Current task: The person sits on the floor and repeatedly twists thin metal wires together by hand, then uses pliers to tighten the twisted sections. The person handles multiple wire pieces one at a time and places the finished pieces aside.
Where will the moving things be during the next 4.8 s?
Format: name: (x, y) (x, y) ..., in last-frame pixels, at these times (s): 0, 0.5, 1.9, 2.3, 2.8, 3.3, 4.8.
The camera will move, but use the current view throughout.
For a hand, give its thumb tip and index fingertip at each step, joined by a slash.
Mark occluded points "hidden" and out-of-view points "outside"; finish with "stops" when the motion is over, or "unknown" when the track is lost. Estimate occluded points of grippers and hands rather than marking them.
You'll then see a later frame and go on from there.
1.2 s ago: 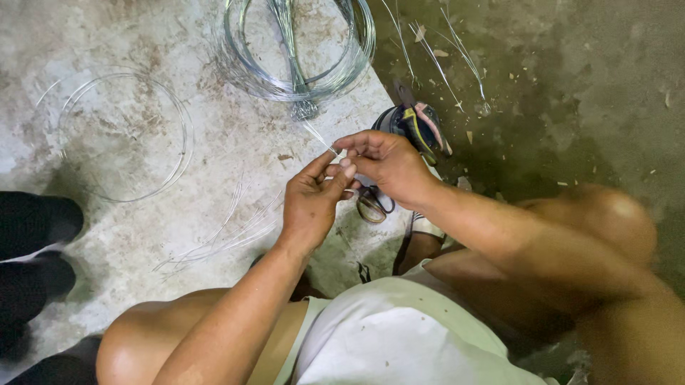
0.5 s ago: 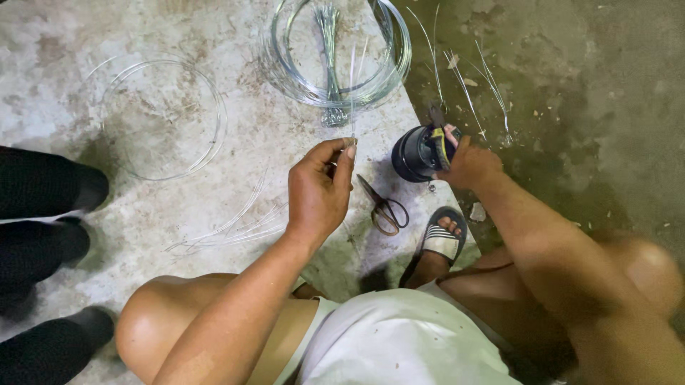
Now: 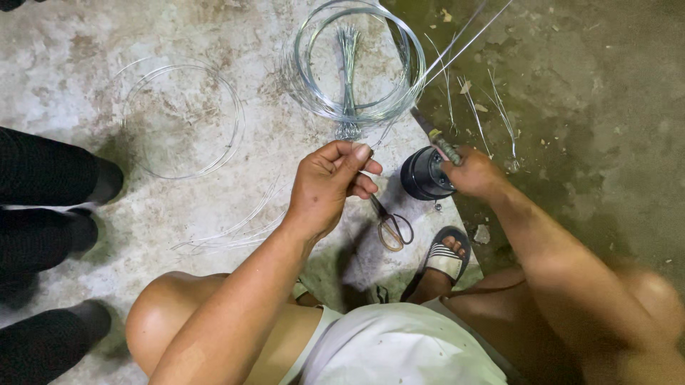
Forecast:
pliers with yellow and pink handles: (438, 140) (420, 153) (394, 176) stops
bunch of thin metal wire strands: (426, 80) (375, 79) (398, 73) (398, 75) (396, 72) (395, 70) (390, 71)
left hand: (364, 154)/(370, 156) (355, 151)/(359, 143) (348, 148)/(345, 143) (349, 145)/(348, 145) (347, 147)/(351, 151) (345, 145)/(348, 150) (348, 145)/(344, 146)
right hand: (445, 168)/(457, 159) (425, 187)/(421, 181) (404, 204)/(404, 200) (402, 208)/(393, 202) (399, 206)/(394, 195) (399, 204)/(387, 178) (398, 202)/(386, 181)

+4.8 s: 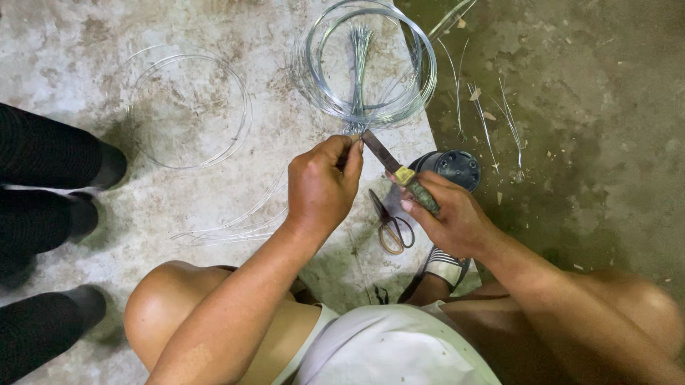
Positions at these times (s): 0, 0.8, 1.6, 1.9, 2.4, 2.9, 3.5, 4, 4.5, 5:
pliers with yellow and pink handles: (404, 175) (408, 176) (412, 179) (413, 182) (408, 181) (410, 182) (408, 187) (409, 192) (439, 160) (455, 170)
bunch of thin metal wire strands: (406, 75) (403, 79) (405, 80) (401, 79) (399, 79) (400, 80) (395, 83) (392, 85) (404, 96) (433, 115)
left hand: (359, 145)/(356, 146) (359, 149)/(364, 148) (362, 149)/(368, 148) (362, 149)/(368, 147) (359, 149)/(366, 151) (360, 148)/(367, 150) (360, 151)/(367, 155) (356, 153)/(364, 159) (362, 162)/(374, 163) (386, 186)/(391, 187)
right hand: (405, 205)/(394, 183) (412, 205)/(404, 190) (414, 215)/(408, 214) (413, 215)/(409, 214) (409, 214)/(397, 204) (407, 215)/(396, 205) (405, 218)/(396, 202) (407, 222)/(405, 213) (434, 183)/(458, 171) (442, 181)/(465, 160)

